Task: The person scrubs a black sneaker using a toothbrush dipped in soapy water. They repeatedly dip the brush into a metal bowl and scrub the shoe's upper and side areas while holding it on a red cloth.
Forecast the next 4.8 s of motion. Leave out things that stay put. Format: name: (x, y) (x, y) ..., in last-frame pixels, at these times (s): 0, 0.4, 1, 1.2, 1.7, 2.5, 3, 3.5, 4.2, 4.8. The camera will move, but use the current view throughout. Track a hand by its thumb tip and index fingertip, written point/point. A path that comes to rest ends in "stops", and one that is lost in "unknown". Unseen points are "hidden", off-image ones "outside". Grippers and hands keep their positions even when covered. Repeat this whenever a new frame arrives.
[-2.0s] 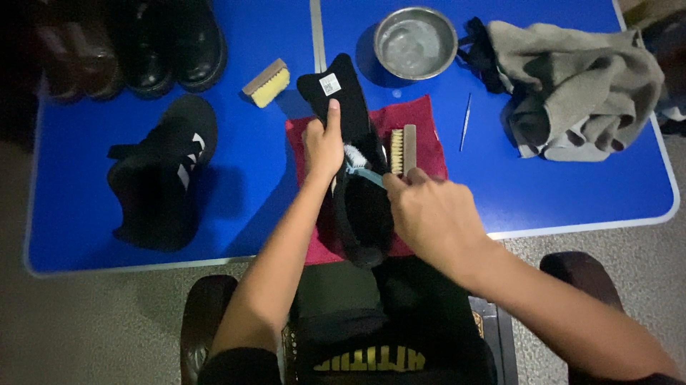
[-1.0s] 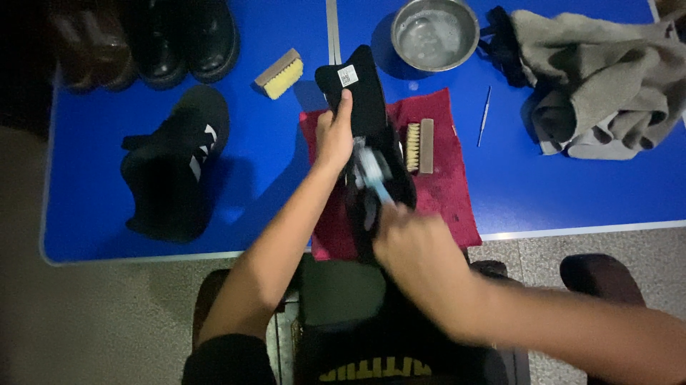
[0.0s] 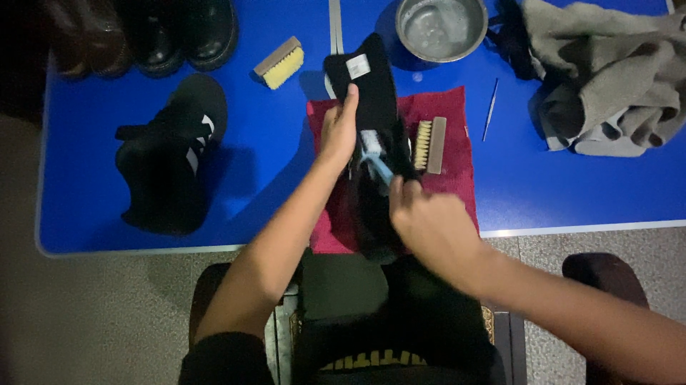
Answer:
black high-top sneaker: (375, 152) (374, 153) (375, 148) (376, 147) (377, 142) (381, 142) (376, 140) (382, 143) stops
light blue scrubbing toothbrush: (381, 167) (380, 182) (380, 167) (383, 176) (389, 154) (394, 168) (389, 152) (385, 185) (384, 154) (385, 182)
left hand: (360, 87)/(362, 108) (361, 143)/(356, 139) (351, 141)/(359, 106) (352, 142)/(355, 119) (351, 140)/(344, 114) (369, 132)/(369, 116) (369, 130)/(360, 97) (360, 133)/(354, 109) (365, 130)/(366, 102) (369, 134)/(362, 100)
right hand: (416, 213)/(400, 191) (408, 214)/(399, 198) (402, 209)/(393, 190) (403, 208)/(399, 215) (385, 206)/(385, 192) (411, 206)/(406, 197) (411, 195)/(404, 176) (421, 226)/(407, 214) (400, 202)/(397, 190) (412, 224)/(400, 199)

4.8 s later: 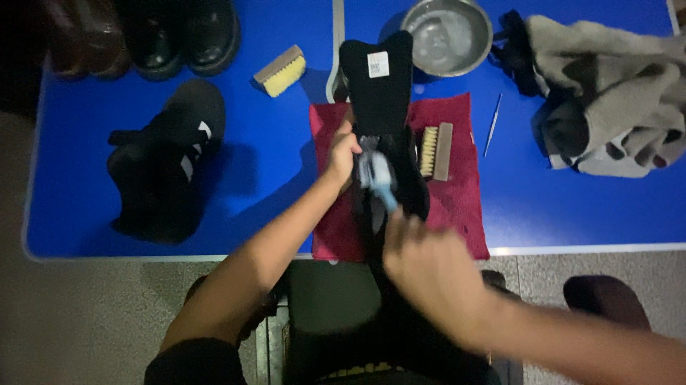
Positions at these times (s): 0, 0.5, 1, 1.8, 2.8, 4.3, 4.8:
light blue scrubbing toothbrush: (385, 194) (378, 162) (384, 166) (394, 176) (384, 162) (393, 233) (383, 170)
left hand: (369, 142)/(362, 107) (354, 147)/(361, 117) (354, 146)/(350, 136) (367, 139)/(366, 119) (363, 140)/(361, 133) (354, 139)/(356, 124) (351, 138)/(348, 130)
right hand: (411, 237)/(400, 211) (401, 206)/(395, 196) (407, 221)/(397, 201) (401, 212)/(397, 207) (417, 209)/(406, 198) (417, 273)/(413, 261) (417, 215)/(411, 211)

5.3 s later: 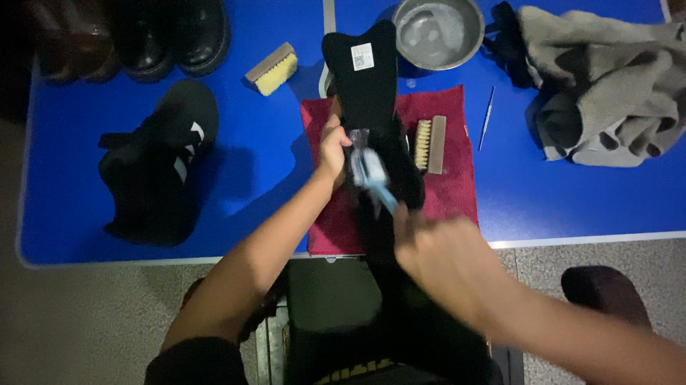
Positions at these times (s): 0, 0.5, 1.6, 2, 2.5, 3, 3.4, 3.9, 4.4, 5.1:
black high-top sneaker: (374, 141) (375, 141) (379, 142) (376, 151) (381, 151) (384, 153) (390, 161) (391, 155) (391, 152) (389, 157)
light blue scrubbing toothbrush: (382, 191) (385, 191) (386, 191) (381, 201) (393, 210) (391, 171) (401, 202) (402, 219) (395, 198) (406, 210)
left hand: (351, 137)/(354, 121) (348, 135)/(348, 117) (354, 134)/(354, 104) (347, 141)/(348, 127) (352, 136)/(348, 133) (357, 142)/(349, 141) (366, 144)/(373, 107) (379, 177)/(348, 136) (361, 187)/(348, 134) (378, 178)/(360, 149)
right hand: (419, 246)/(413, 247) (433, 228)/(411, 206) (411, 230)/(404, 215) (401, 243)/(395, 223) (419, 244)/(411, 235) (402, 224)/(392, 224) (408, 250)/(389, 227) (354, 298)/(386, 291) (347, 260)/(361, 266) (396, 260)/(406, 249)

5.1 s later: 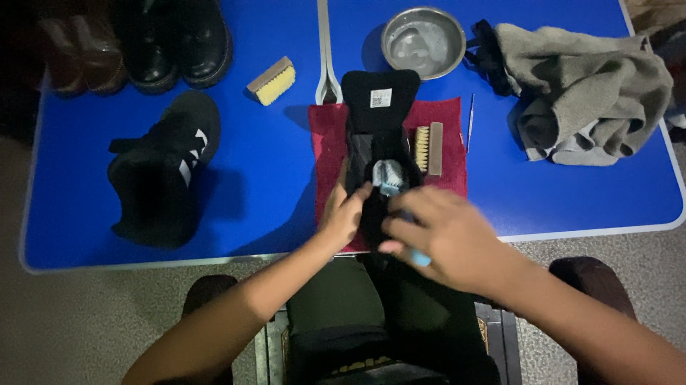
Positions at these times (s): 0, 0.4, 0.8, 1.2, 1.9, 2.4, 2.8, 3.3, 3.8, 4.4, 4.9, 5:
black high-top sneaker: (379, 158) (395, 166) (382, 162) (380, 171) (377, 170) (379, 172) (378, 173) (378, 168) (377, 168) (377, 167) (378, 160) (378, 166)
light blue scrubbing toothbrush: (396, 200) (409, 199) (398, 206) (391, 158) (395, 203) (398, 211) (393, 214) (392, 209) (397, 191) (388, 202) (386, 189) (390, 213)
left hand: (369, 177)/(352, 152) (379, 177)/(357, 149) (359, 162)/(338, 141) (365, 168)/(344, 141) (361, 168)/(340, 144) (358, 171)/(340, 145) (354, 170)/(339, 145) (354, 168)/(339, 145) (353, 164)/(338, 142) (354, 169)/(343, 144) stops
right hand: (387, 246)/(397, 237) (458, 252)/(435, 215) (441, 255)/(416, 227) (425, 205)/(409, 181) (436, 255)/(429, 252) (433, 253)/(426, 253) (427, 259)/(414, 232) (420, 253)/(406, 231) (420, 230)/(407, 219) (390, 241)/(388, 255) (389, 243)/(389, 252) (396, 260)/(398, 272)

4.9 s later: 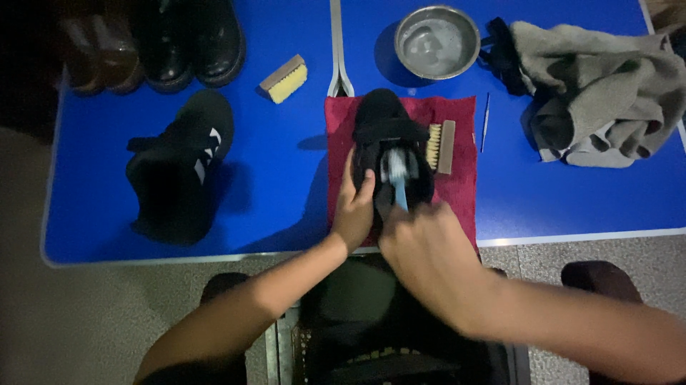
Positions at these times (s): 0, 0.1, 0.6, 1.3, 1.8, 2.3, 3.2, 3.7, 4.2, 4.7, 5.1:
black high-top sneaker: (391, 160) (391, 166) (395, 166) (398, 159) (393, 150) (393, 153) (387, 147) (389, 151) (389, 149) (391, 154) (391, 156)
light blue scrubbing toothbrush: (400, 189) (404, 214) (403, 206) (403, 181) (394, 192) (396, 193) (396, 152) (399, 148) (397, 146) (399, 168) (403, 165)
left hand: (368, 171)/(357, 146) (367, 170)/(358, 145) (367, 166)/(353, 139) (408, 110)/(396, 86) (386, 80)/(381, 101) (382, 76)/(381, 107) (377, 80)/(380, 106) (373, 82)/(377, 112) (374, 80)/(371, 105) (376, 83)/(377, 112) (379, 82)/(381, 108)
right hand: (403, 243)/(403, 252) (410, 260)/(411, 272) (417, 249)/(408, 223) (445, 233)/(424, 211) (415, 248)/(399, 218) (414, 237)/(418, 235) (407, 202)/(405, 189) (415, 198)/(408, 177) (413, 191)/(398, 173) (410, 220)/(402, 195) (417, 219)/(407, 193)

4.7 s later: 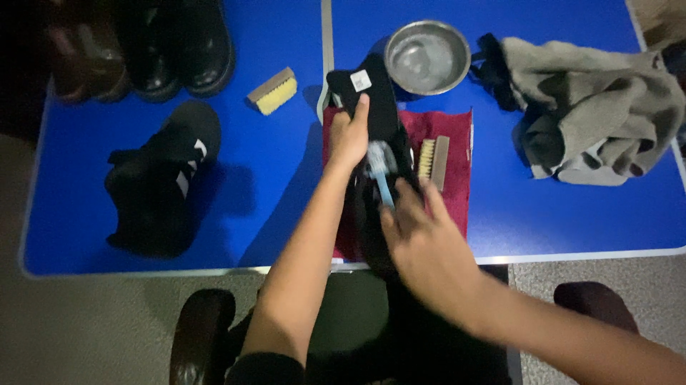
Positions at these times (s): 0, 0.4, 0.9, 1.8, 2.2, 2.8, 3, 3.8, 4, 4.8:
light blue scrubbing toothbrush: (383, 185) (386, 182) (390, 213) (393, 183) (393, 187) (396, 166) (395, 170) (392, 198) (390, 161) (381, 171)
right hand: (393, 239)/(385, 212) (400, 238)/(391, 210) (401, 256)/(391, 225) (398, 226)/(397, 203) (381, 231)/(383, 234) (393, 220)/(390, 220) (409, 223)/(396, 211) (398, 242)/(391, 240) (394, 214)/(388, 210) (387, 233)/(383, 230)

